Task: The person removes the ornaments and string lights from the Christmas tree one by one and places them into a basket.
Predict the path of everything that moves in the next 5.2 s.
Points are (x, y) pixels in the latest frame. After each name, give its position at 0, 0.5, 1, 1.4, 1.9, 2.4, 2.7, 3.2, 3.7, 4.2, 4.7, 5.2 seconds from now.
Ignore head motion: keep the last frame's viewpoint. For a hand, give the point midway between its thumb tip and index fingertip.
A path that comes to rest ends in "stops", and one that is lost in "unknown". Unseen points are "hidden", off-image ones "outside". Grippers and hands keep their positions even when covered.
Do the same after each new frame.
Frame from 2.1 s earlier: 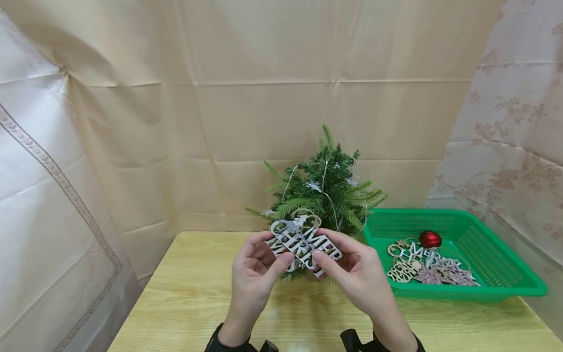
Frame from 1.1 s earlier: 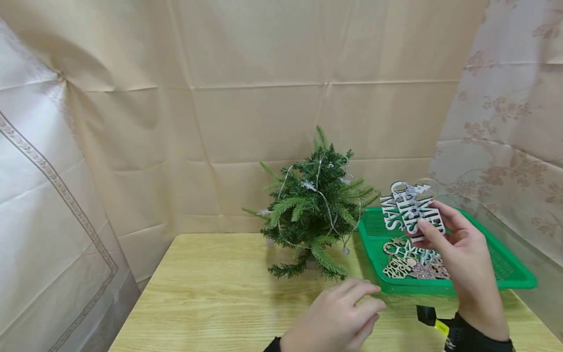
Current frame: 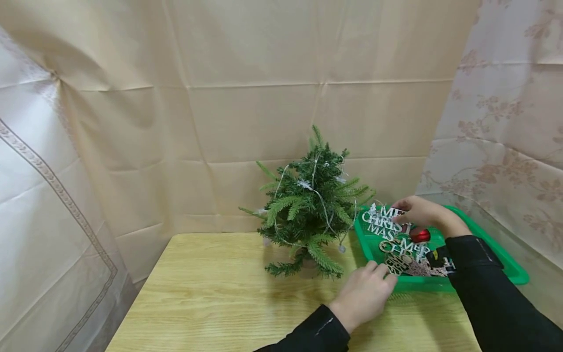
white Merry Christmas ornament: (386, 221) (385, 243) (385, 251) (388, 253) (389, 238) stops
left hand: (391, 282) (388, 279) (390, 280) (390, 279) (391, 281) (412, 299) (372, 276) (294, 238) (268, 224) (275, 226) stops
right hand: (392, 216) (391, 237) (389, 245) (388, 243) (384, 239) (369, 217) (369, 210) (374, 217) (361, 218) (349, 221) (345, 222) (344, 223)

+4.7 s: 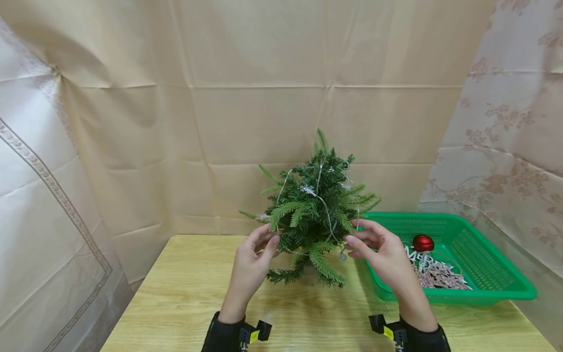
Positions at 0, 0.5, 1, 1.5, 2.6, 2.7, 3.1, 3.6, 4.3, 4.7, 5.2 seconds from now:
left hand: (277, 232) (276, 230) (273, 229) (271, 228) (274, 230) (274, 231) (278, 235) (280, 236) (279, 234) (279, 231) (268, 223)
right hand: (349, 229) (348, 230) (349, 229) (351, 228) (338, 227) stops

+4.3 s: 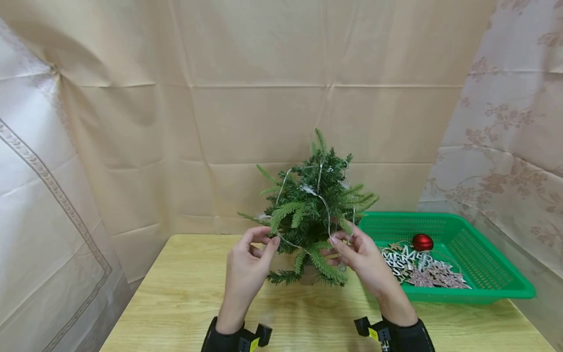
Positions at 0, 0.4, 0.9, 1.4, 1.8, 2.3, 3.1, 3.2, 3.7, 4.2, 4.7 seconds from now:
left hand: (278, 234) (278, 232) (267, 223) (270, 226) (269, 225) (272, 226) (277, 225) (278, 224) (281, 221) (286, 223) (288, 222)
right hand: (336, 226) (339, 228) (337, 228) (339, 229) (342, 226) (355, 219) (384, 209) (384, 209) (377, 211) (375, 217) (378, 218)

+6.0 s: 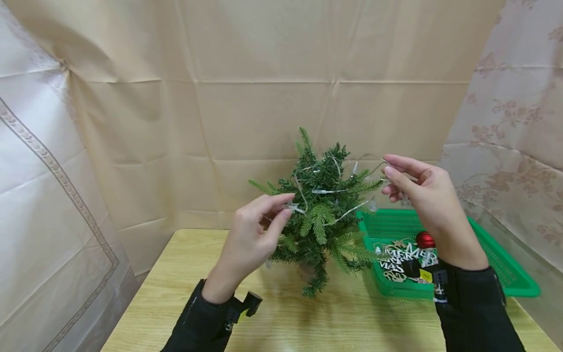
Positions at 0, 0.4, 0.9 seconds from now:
left hand: (294, 206) (281, 208) unknown
right hand: (384, 165) (366, 170) unknown

